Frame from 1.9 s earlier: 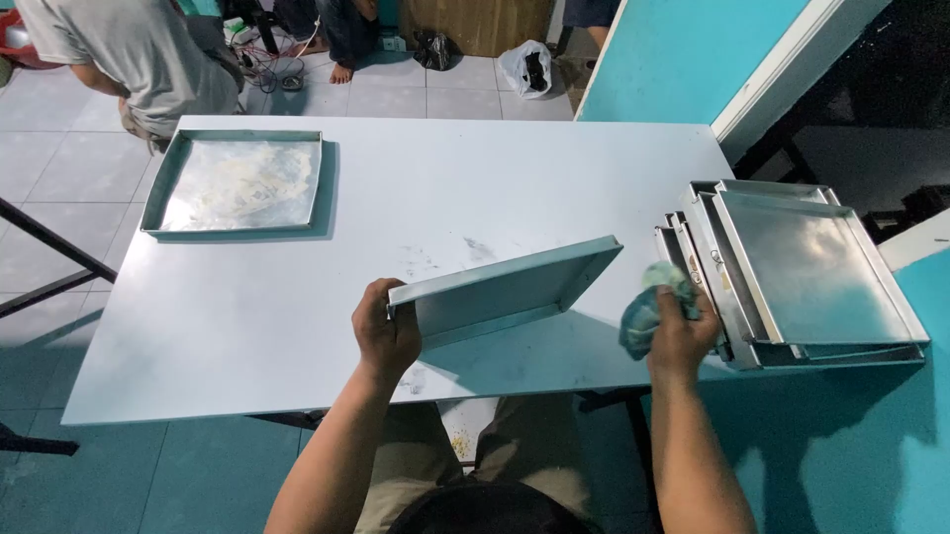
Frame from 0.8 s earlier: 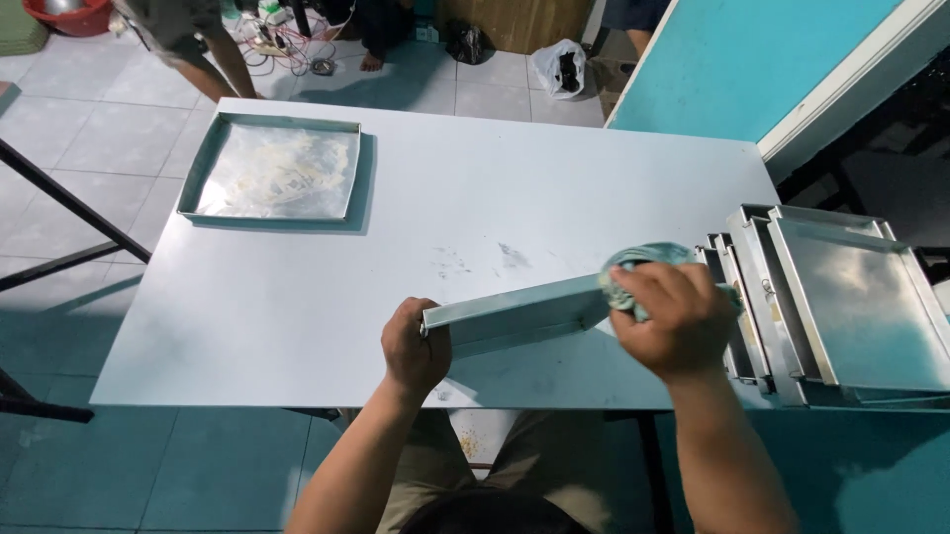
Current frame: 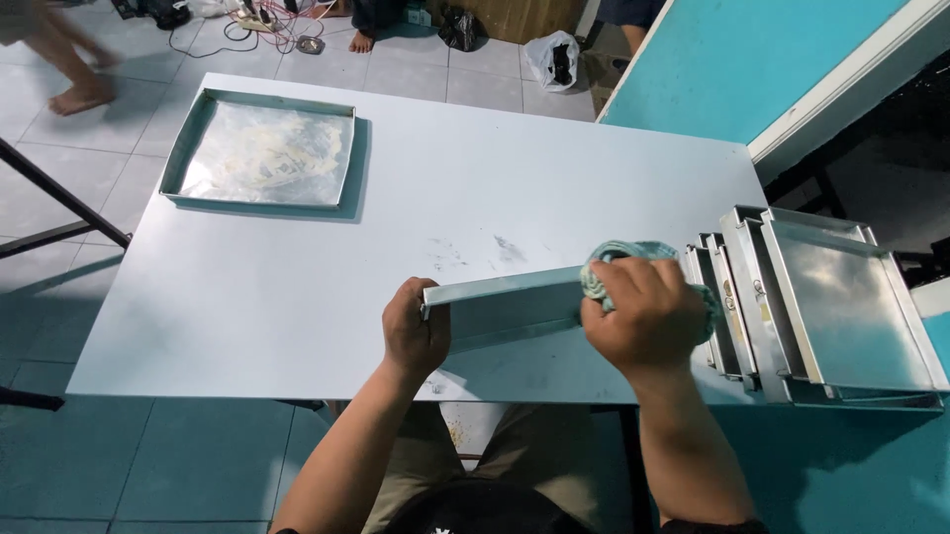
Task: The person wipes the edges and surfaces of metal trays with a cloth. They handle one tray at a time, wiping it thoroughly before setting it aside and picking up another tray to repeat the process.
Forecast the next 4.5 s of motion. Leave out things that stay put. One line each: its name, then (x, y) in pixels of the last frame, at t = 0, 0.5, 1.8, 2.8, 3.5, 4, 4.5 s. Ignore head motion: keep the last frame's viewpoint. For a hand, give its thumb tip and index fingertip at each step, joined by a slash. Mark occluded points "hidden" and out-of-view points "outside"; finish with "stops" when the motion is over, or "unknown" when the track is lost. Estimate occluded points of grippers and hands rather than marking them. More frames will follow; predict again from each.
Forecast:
small square metal tray: (520, 307) (524, 305) (527, 305) (554, 289) (526, 300) (507, 309) (513, 310)
light green cloth: (626, 267) (654, 267) (665, 263) (503, 282) (649, 256) (548, 276) (601, 266)
right hand: (606, 284)/(595, 266) (646, 276)/(638, 261) (665, 279)/(650, 263) (479, 317)/(466, 293) (646, 274)/(631, 256) (513, 332)/(500, 300) (581, 287)/(589, 260)

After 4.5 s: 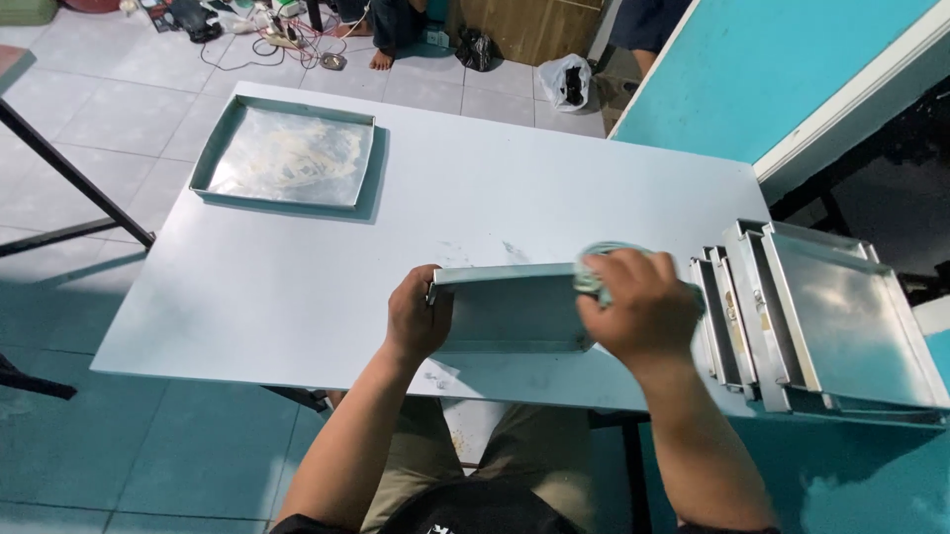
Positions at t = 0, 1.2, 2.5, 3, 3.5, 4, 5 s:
small square metal tray: (520, 307) (534, 293) (559, 294) (550, 312) (543, 309) (508, 321) (539, 322)
light green cloth: (606, 267) (660, 324) (727, 277) (592, 291) (761, 345) (690, 404) (651, 389)
left hand: (445, 286)/(446, 282) (469, 271)/(470, 264) (487, 283)/(486, 284) (485, 298)/(491, 295) (508, 351)/(511, 342) (567, 397)/(574, 375) (490, 320)/(501, 290)
right hand: (586, 287)/(594, 260) (667, 305)/(676, 305) (723, 278)/(720, 266) (544, 315)/(543, 310) (763, 346)/(757, 331) (697, 397)/(698, 387) (650, 385)/(659, 375)

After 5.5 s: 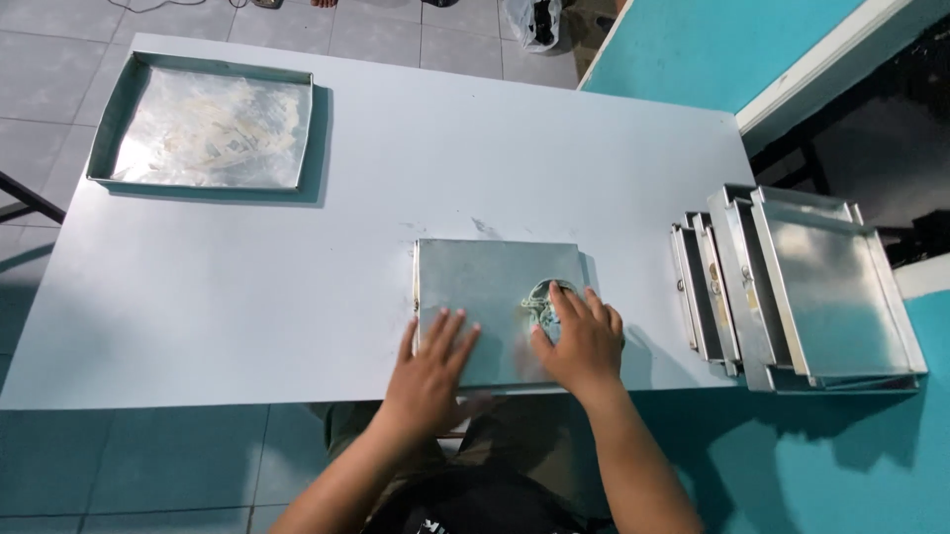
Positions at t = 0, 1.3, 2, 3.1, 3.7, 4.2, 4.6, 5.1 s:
light green cloth: (549, 307) (566, 253) (561, 249) (529, 242) (497, 238) (472, 235) (445, 254) (432, 275)
left hand: (482, 403)/(480, 330) (460, 374)/(485, 344) (457, 399)/(484, 352) stops
right hand: (539, 333)/(553, 289) (561, 251)/(568, 238) (554, 257)/(564, 243) (523, 255)/(525, 235) (490, 255)/(489, 239) (465, 252)/(462, 235) (433, 268)/(436, 258) (414, 292)/(417, 282)

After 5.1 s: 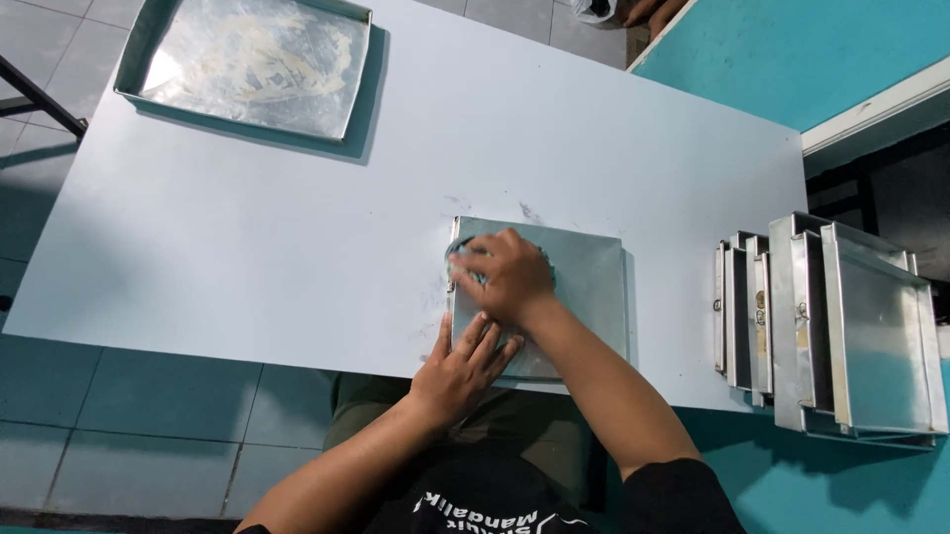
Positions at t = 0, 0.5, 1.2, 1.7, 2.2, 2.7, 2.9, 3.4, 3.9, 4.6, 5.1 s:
light green cloth: (475, 260) (469, 255) (488, 248) (489, 260) (492, 280) (484, 277) (529, 275) (493, 272) (545, 280) (594, 293) (559, 289)
right hand: (455, 275)/(458, 264) (455, 275)/(456, 262) (471, 260)/(476, 249) (477, 274)/(481, 266) (483, 299)/(483, 288) (473, 299)/(473, 289) (522, 292)/(524, 283) (477, 290)/(477, 287) (538, 298)/(539, 291) (587, 306)/(586, 299) (549, 302)/(550, 297)

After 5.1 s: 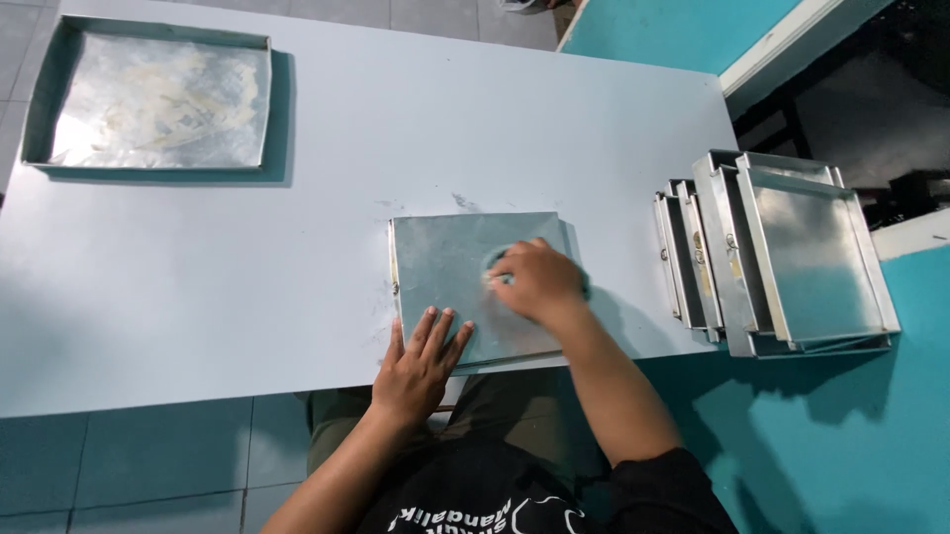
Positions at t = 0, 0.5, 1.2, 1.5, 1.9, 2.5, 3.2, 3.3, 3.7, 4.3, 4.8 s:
light green cloth: (502, 270) (488, 276) (511, 290) (545, 278) (550, 274) (536, 274) (514, 281) (514, 282) (515, 280) (507, 282) (503, 278)
left hand: (438, 371)/(468, 329) (436, 369)/(470, 329) (436, 368)/(468, 331) (437, 369)/(469, 329) (438, 371)/(470, 330) (439, 373)/(469, 332) (446, 351)/(475, 326) (446, 353)/(475, 326) (441, 352)/(475, 326) (440, 373)/(473, 333) (447, 356)/(477, 330)
right hand: (494, 285)/(495, 280) (478, 290)/(476, 288) (502, 301)/(499, 297) (538, 277)/(538, 273) (541, 275)/(543, 270) (529, 277)/(529, 273) (504, 289)/(504, 281) (504, 289)/(504, 279) (507, 286)/(505, 278) (498, 291)/(499, 283) (498, 284)/(495, 277)

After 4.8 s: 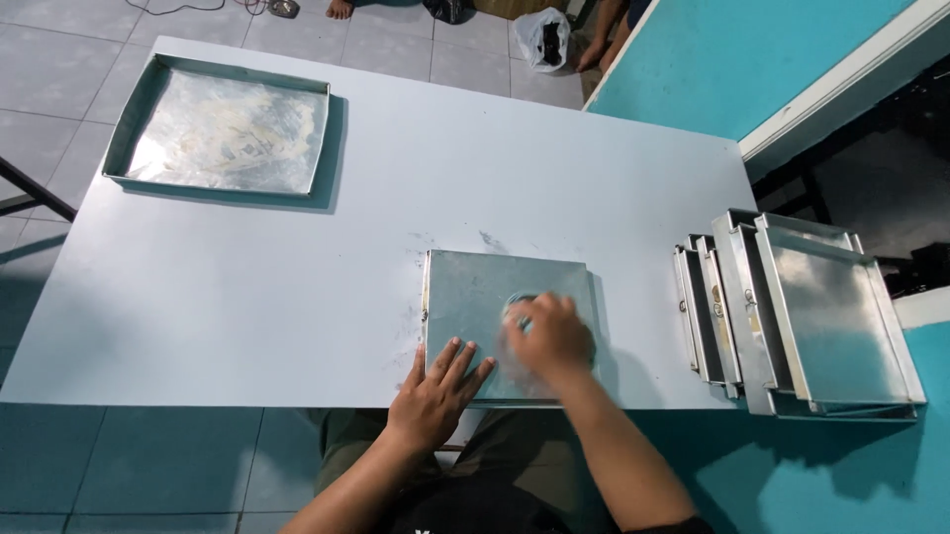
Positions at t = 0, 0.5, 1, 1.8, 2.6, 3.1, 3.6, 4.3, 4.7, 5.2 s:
light green cloth: (521, 314) (530, 301) (526, 304) (541, 321) (483, 338) (481, 343) (560, 352) (563, 347) (478, 348) (543, 358)
left hand: (460, 387)/(492, 363) (458, 388)/(492, 361) (464, 347)/(465, 344) (457, 254)/(450, 252) (461, 258)/(452, 255) (480, 259)/(455, 253) (489, 268)/(458, 252) (482, 273)/(458, 257) stops
right hand: (515, 320)/(513, 314) (518, 302)/(522, 298) (515, 310)/(520, 302) (559, 313)/(547, 282) (457, 357)/(452, 347) (452, 373)/(447, 360) (542, 371)/(544, 361) (552, 364)/(558, 358) (446, 377)/(448, 365) (532, 373)/(535, 369)

